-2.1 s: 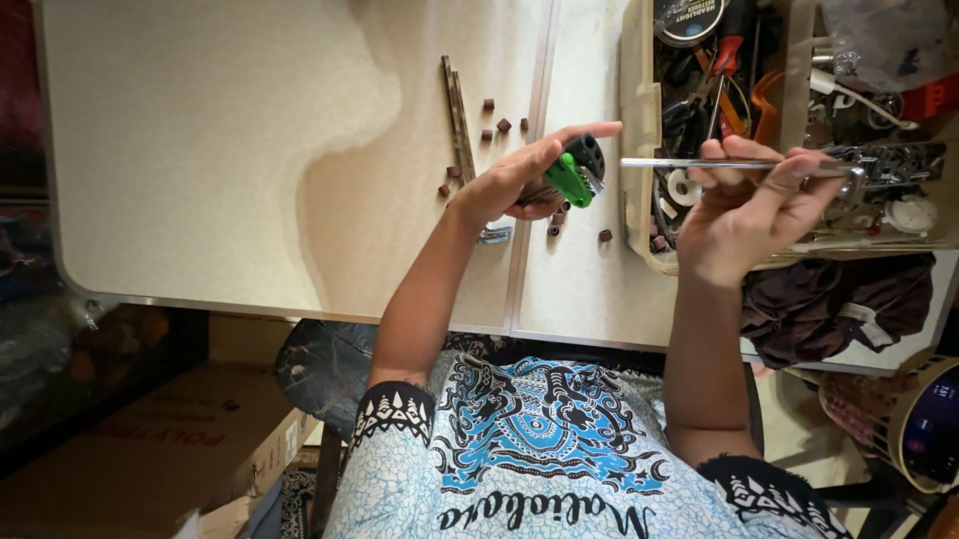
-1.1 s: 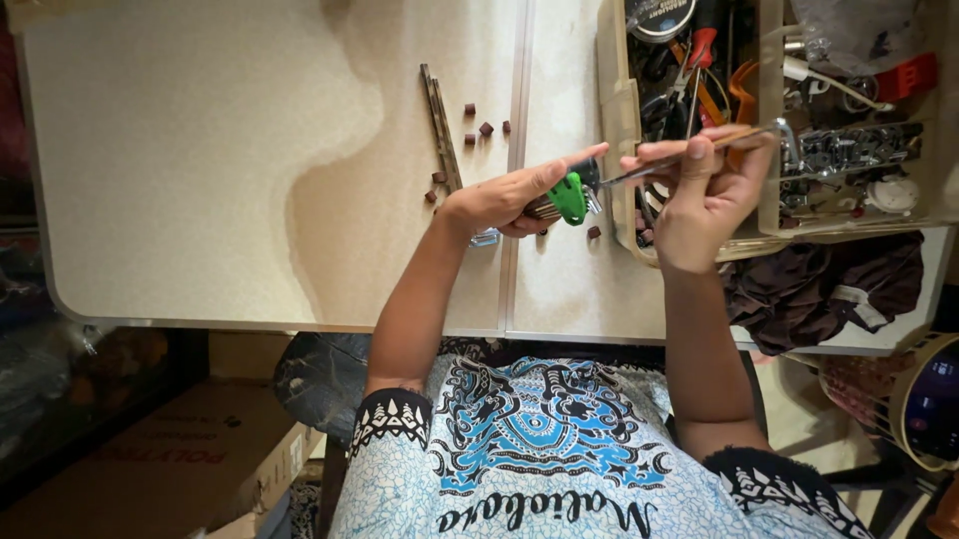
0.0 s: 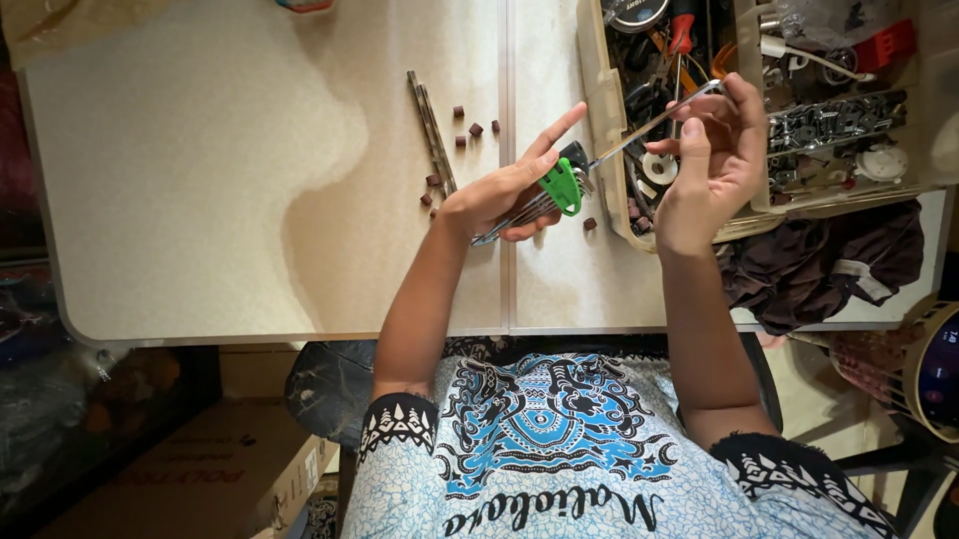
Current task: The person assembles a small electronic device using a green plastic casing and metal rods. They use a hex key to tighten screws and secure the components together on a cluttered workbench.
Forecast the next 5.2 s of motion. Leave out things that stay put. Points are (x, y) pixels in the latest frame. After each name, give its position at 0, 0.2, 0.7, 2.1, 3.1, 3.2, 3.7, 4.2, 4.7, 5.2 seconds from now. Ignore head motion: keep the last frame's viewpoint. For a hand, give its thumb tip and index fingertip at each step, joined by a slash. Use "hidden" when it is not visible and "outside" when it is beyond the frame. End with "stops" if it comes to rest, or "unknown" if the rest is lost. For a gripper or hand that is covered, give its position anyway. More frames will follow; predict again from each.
green and black hex key holder with keys: (560, 181) (558, 181) (554, 178) (530, 151) (518, 141) (513, 133) (527, 143) (548, 154) (548, 160) (541, 144)
long silver hex key: (652, 124) (636, 130) (593, 154) (524, 165) (514, 157) (510, 150) (523, 160) (536, 171) (535, 177) (529, 165)
left hand: (551, 149)/(580, 108) (549, 150)/(581, 110) (540, 147)/(571, 109) (509, 116)/(545, 88) (491, 110)/(533, 83) (479, 102)/(527, 72) (498, 112)/(547, 90) (525, 123)/(574, 107) (526, 126)/(573, 107) (515, 118)/(558, 95)
right hand: (693, 123)/(728, 83) (686, 127)/(709, 87) (657, 136)/(656, 106) outside/(624, 524) (504, 294)/(488, 260) (525, 228)/(526, 201) (601, 132)/(585, 123) (593, 147)/(580, 127) (604, 157)/(578, 133) (588, 149)/(592, 145)

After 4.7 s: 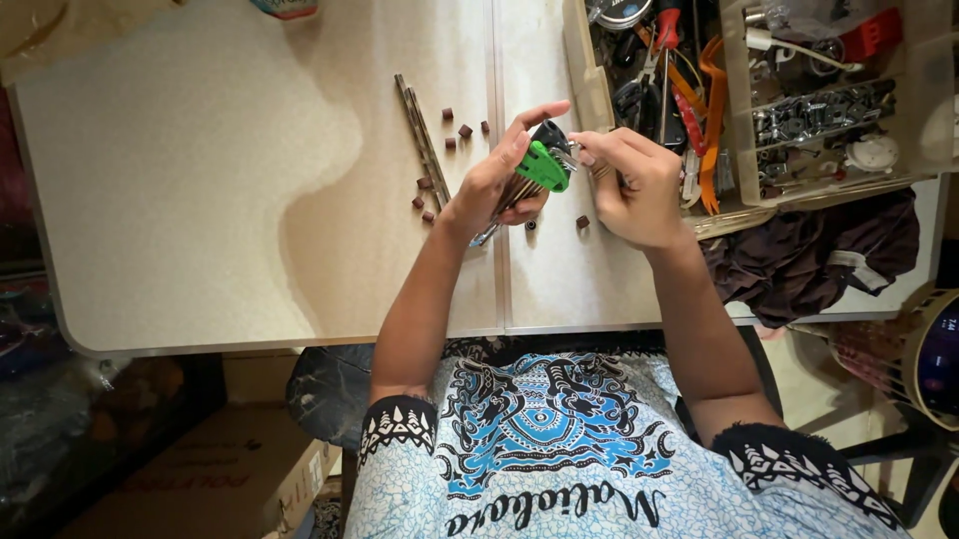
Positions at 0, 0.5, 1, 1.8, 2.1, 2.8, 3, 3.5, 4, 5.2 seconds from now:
green and black hex key holder with keys: (544, 160) (536, 144) (544, 148) (535, 142) (538, 145) (542, 151) (542, 153) (541, 157) (539, 152) (536, 142)
left hand: (520, 126)/(568, 104) (508, 119)/(552, 93) (520, 128)/(557, 96) (511, 122)/(548, 93) (516, 126)/(550, 98) stops
right hand: (602, 154)/(574, 131) (585, 147)/(589, 143) (577, 148)/(583, 143) (571, 159)/(578, 137) (569, 155)/(570, 133) (571, 146)/(575, 142) (574, 149)/(578, 145) (570, 155)/(577, 152) (573, 154)/(574, 153) (564, 151)/(572, 126)

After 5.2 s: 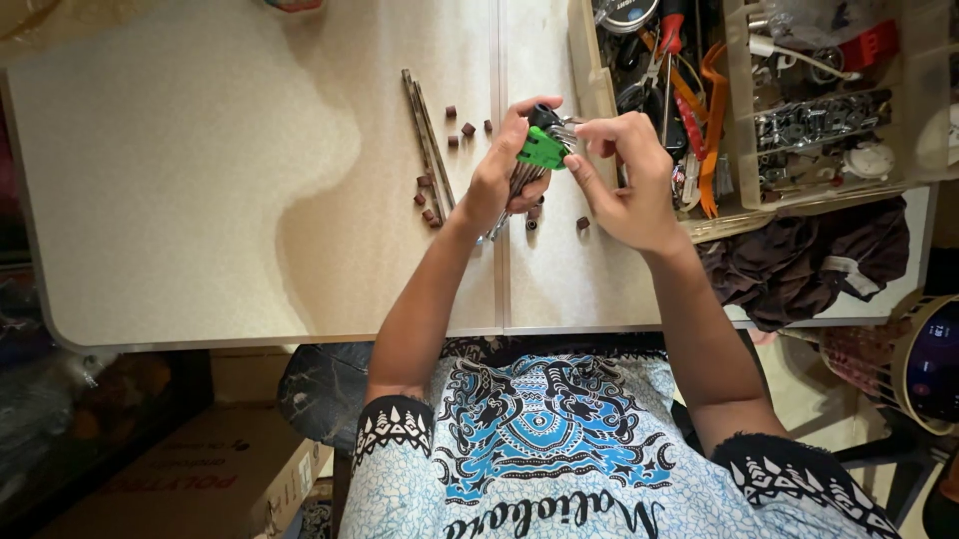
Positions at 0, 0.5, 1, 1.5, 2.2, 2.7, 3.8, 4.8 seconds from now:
green and black hex key holder with keys: (542, 142) (544, 142) (548, 148) (544, 149) (550, 149) (543, 154) (629, 299) (669, 253)
long silver hex key: hidden hidden hidden hidden hidden hidden (640, 303) (679, 244)
left hand: (517, 113)/(559, 100) (524, 120)/(562, 105) (529, 124)/(567, 107) (523, 122)/(566, 108) (531, 130)/(563, 104) (524, 133)/(556, 113) (618, 301)/(645, 270) (566, 210)/(566, 180)
right hand: (571, 152)/(581, 127) (576, 152)/(582, 134) (582, 152)/(586, 147) (581, 164)/(593, 152) (587, 155)/(587, 143) (574, 161)/(579, 156) (591, 340)/(585, 311) (625, 261)/(618, 252)

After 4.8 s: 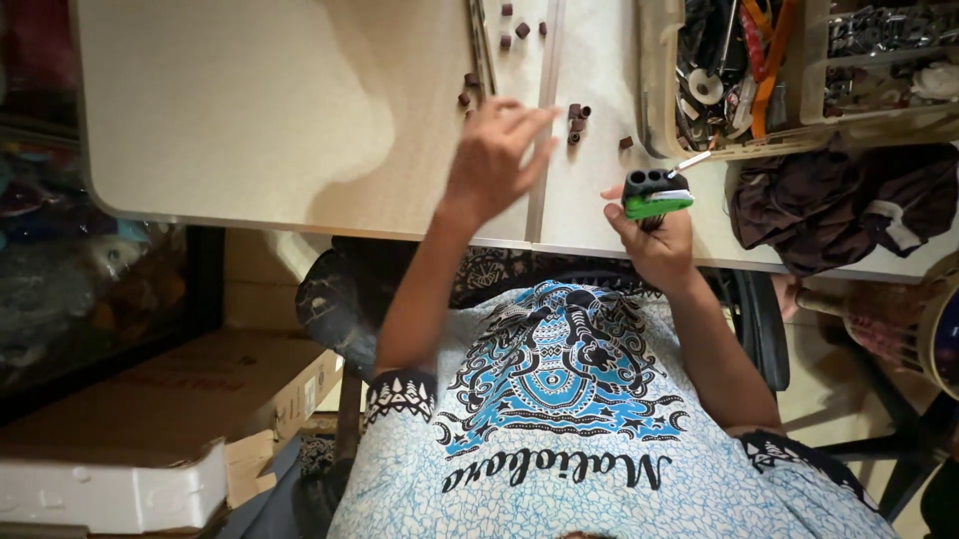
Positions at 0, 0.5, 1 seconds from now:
green and black hex key holder with keys: (655, 196) (607, 192) (585, 184)
long silver hex key: (667, 187) (614, 179) (591, 172)
long silver hex key: (485, 37) (469, 32) (467, 17)
left hand: (552, 143)/(555, 110) (510, 143)/(514, 125) (481, 96)/(473, 92)
right hand: (607, 203)/(602, 193) (582, 203)/(575, 198) (567, 195)/(556, 187)

